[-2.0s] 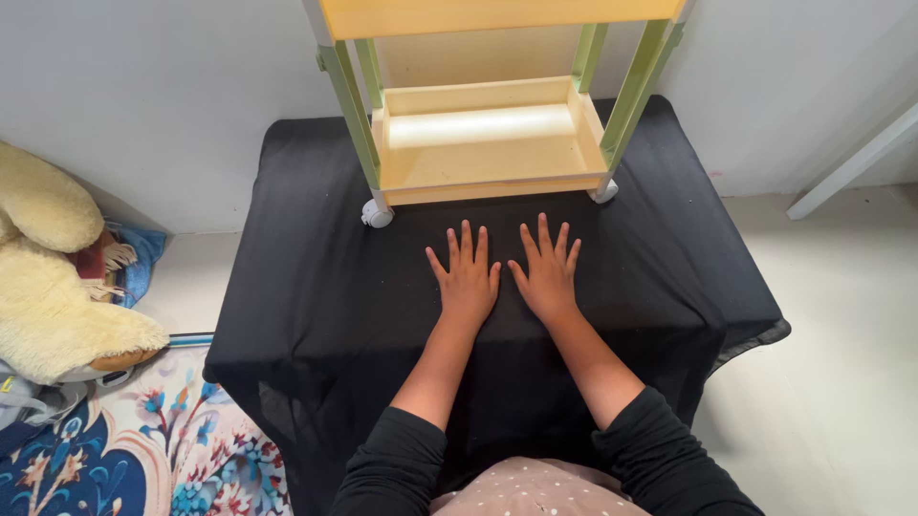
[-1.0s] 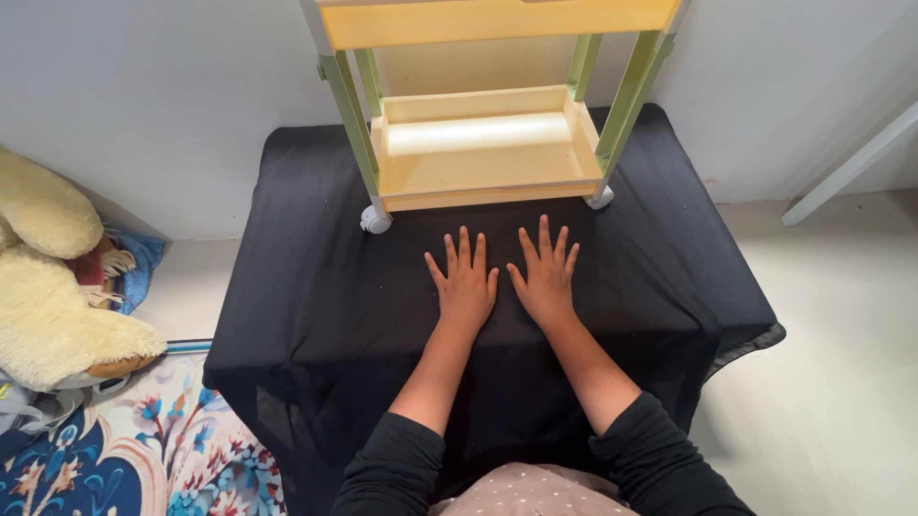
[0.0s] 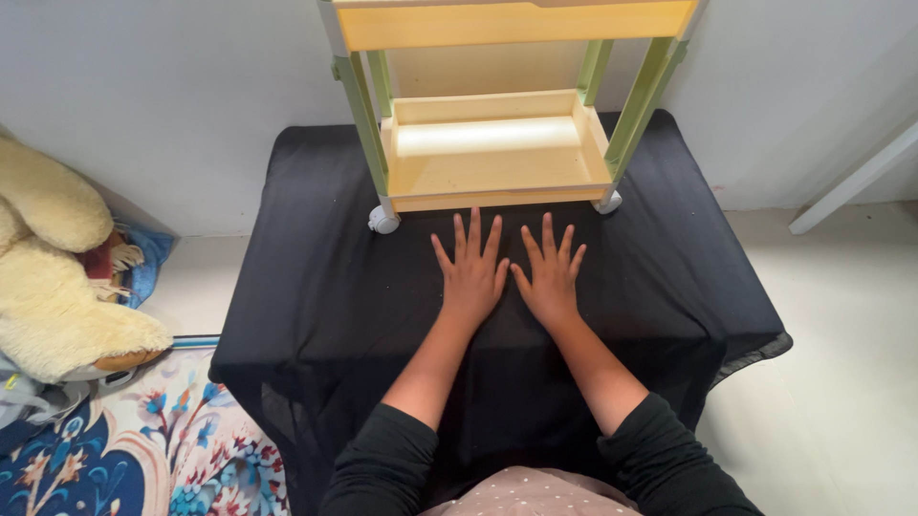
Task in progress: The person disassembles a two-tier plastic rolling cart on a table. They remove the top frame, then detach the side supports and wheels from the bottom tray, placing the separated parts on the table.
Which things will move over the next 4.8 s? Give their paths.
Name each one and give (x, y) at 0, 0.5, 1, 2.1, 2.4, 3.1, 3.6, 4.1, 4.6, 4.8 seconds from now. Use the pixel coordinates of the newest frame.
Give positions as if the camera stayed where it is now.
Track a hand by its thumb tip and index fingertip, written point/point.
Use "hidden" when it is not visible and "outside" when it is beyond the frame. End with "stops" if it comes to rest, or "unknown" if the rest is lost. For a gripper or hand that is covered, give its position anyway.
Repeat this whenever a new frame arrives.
two-tray cart top section with green handles: (514, 22) (514, 22) outside outside outside outside outside outside outside (192, 13)
wheeled bottom tray with green side supports: (495, 153) (495, 153) (510, 155) (522, 165) (550, 183) (545, 181) (550, 202) (565, 196) (588, 149) (601, 151)
left hand: (507, 264)/(497, 219) (504, 112)/(508, 44) (493, 72)/outside (532, 27)/outside (588, 103)/(644, 69) (451, 169)/(491, 99) (483, 165)/(492, 61) (430, 142)/(489, 39) (421, 137)/(448, 44) (425, 173)/(412, 86)
right hand: (511, 268)/(524, 228) (513, 155)/(532, 93) (517, 67)/outside (507, 151)/(574, 76) (436, 247)/(509, 187) (459, 254)/(476, 189) (514, 275)/(538, 188) (505, 252)/(555, 176) (537, 238)/(557, 149) (558, 220)/(553, 138)

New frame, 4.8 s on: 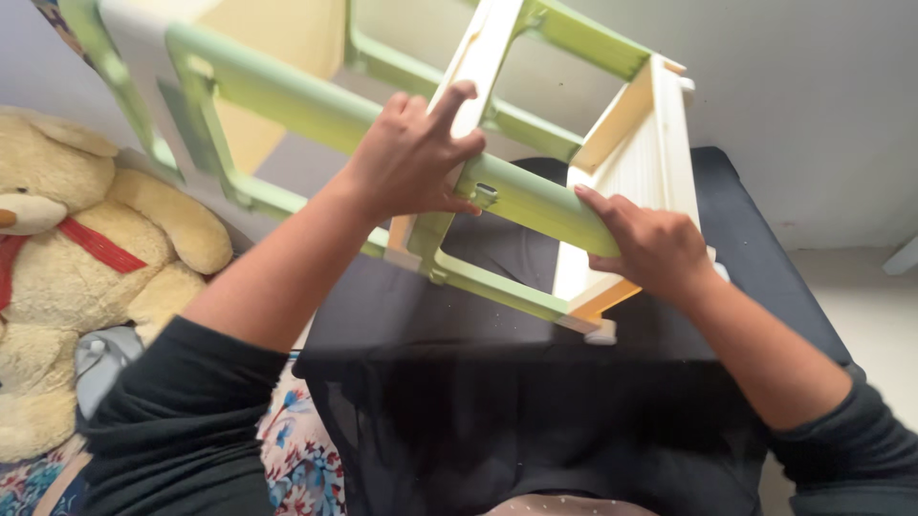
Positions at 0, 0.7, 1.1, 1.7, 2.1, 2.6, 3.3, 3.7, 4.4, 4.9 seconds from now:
two-tray cart top section with green handles: (316, 107) (394, 191) (407, 194) (421, 186) (431, 196) (435, 195) (434, 185) (432, 183) (386, 164) (388, 160)
wheeled bottom tray with green side supports: (631, 193) (663, 182) (693, 168) (725, 164) (711, 177) (725, 175) (721, 172) (717, 172) (709, 170) (717, 163)
left hand: (474, 213)/(465, 145) (509, 270)/(488, 210) (543, 263)/(528, 206) (556, 251)/(533, 194) (552, 248)/(503, 235) (549, 249)/(500, 232) (523, 304)/(504, 265) (518, 327)/(514, 302) (508, 290)/(479, 244) (506, 280)/(473, 245)
right hand: (592, 254)/(583, 183) (643, 274)/(603, 208) (701, 263)/(667, 208) (660, 266)/(640, 203) (588, 250)/(581, 205) (595, 252)/(595, 212) (597, 318)/(609, 282) (577, 337)/(571, 297) (550, 284)/(551, 231) (559, 276)/(556, 220)

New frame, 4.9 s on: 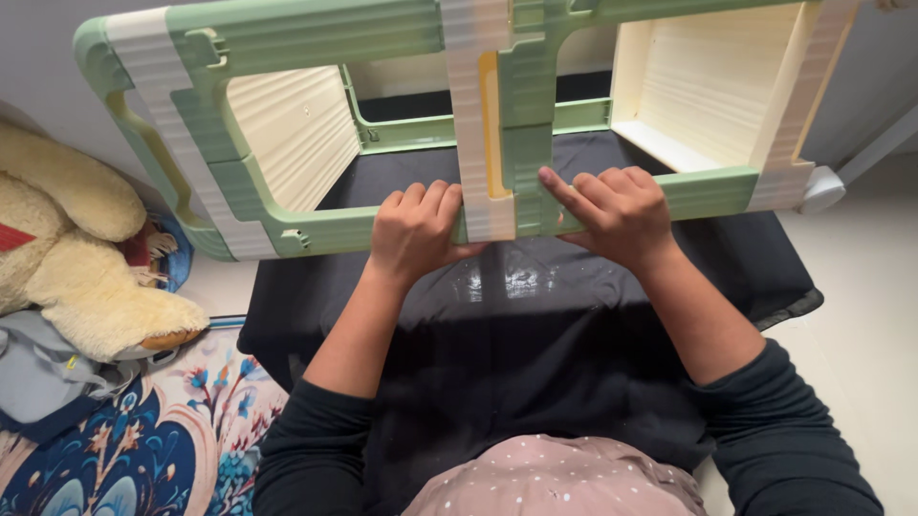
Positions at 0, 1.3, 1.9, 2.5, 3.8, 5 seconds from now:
two-tray cart top section with green handles: (344, 107) (373, 141) (376, 131) (362, 148) (348, 144) (343, 124)
wheeled bottom tray with green side supports: (703, 93) (678, 117) (681, 111) (681, 144) (688, 120) (708, 123)
left hand: (486, 233)/(450, 199) (459, 258)/(436, 232) (466, 216)/(432, 175) (465, 262)/(431, 235) (452, 257)/(443, 249) (455, 272)/(458, 257)
right hand: (542, 225)/(540, 166) (596, 240)/(612, 202) (585, 212)/(610, 158) (587, 259)/(614, 218) (565, 252)/(572, 244) (556, 267)/(556, 264)

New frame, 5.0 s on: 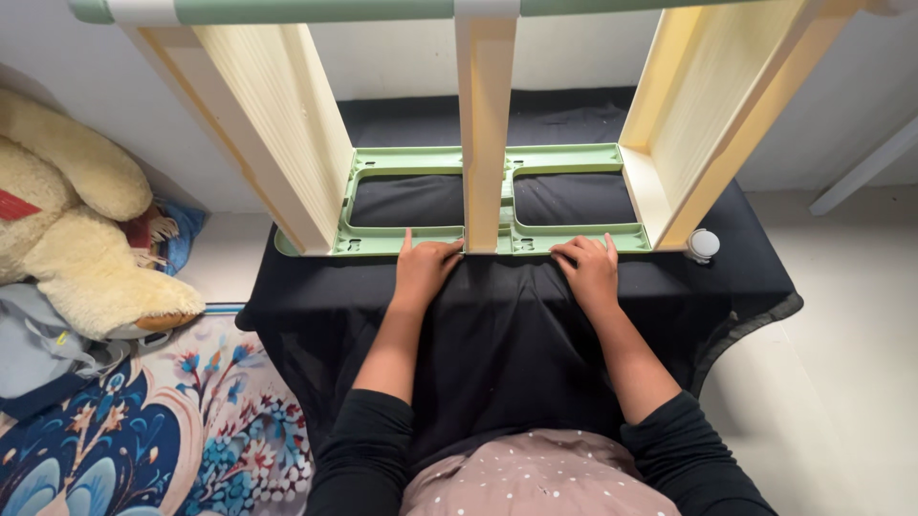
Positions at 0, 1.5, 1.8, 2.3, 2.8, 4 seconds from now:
two-tray cart top section with green handles: (359, 107) (323, 75) (328, 76) (328, 74) (328, 76) (317, 85)
wheeled bottom tray with green side supports: (703, 122) (695, 87) (706, 79) (708, 78) (704, 78) (678, 101)
left hand: (457, 257)/(461, 244) (516, 66)/outside (510, 69)/outside (512, 63)/outside (520, 74)/outside (522, 142)/(480, 22)
right hand: (555, 257)/(555, 253) (531, 56)/outside (529, 67)/outside (527, 70)/outside (524, 62)/outside outside

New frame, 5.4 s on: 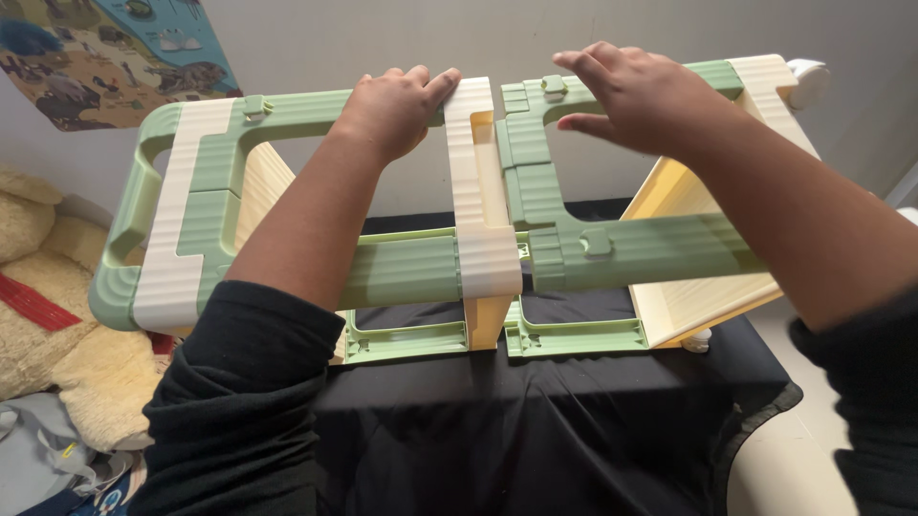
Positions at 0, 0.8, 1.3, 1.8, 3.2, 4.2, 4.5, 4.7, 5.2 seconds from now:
two-tray cart top section with green handles: (337, 229) (344, 233) (346, 226) (304, 256) (217, 298) (289, 305) (165, 377) outside outside
wheeled bottom tray with green side supports: (696, 222) (679, 212) (547, 296) stops
left hand: (415, 110)/(452, 71) (435, 133)/(450, 60) (365, 156)/(350, 115) (276, 357)/(168, 349) (158, 329)/(103, 305) (189, 448)/(186, 423) outside outside outside
right hand: (552, 130)/(555, 54) (580, 240)/(593, 146) (431, 296)/(400, 230) (423, 285)/(394, 222) (413, 297)/(424, 258) (452, 298)/(457, 270) (389, 313)/(389, 278) (282, 370)/(287, 321) outside/(168, 475)

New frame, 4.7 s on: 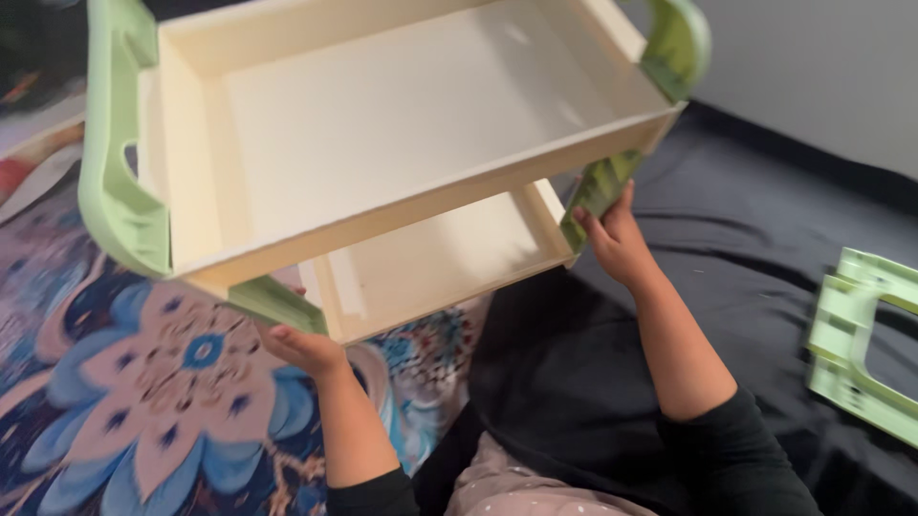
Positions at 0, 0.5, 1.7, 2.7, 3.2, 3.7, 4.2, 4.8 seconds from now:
two-tray cart top section with green handles: (416, 186) (293, 277) (308, 299) (426, 275) stops
wheeled bottom tray with green side supports: (875, 337) (875, 337) (875, 337) (875, 337) (875, 337) outside outside outside
left hand: (276, 335)/(275, 289) (209, 443)/(223, 408) (300, 399)/(280, 410) (606, 364)/(621, 338) (606, 343)/(608, 335) (735, 383)/(720, 337) (784, 224)/(793, 150) (711, 225)/(687, 169)
right hand: (585, 207)/(614, 165) (448, 268)/(450, 224) (433, 298)/(448, 265) (744, 462)/(758, 439) (767, 478)/(782, 473) outside outside (796, 269)/(816, 262)

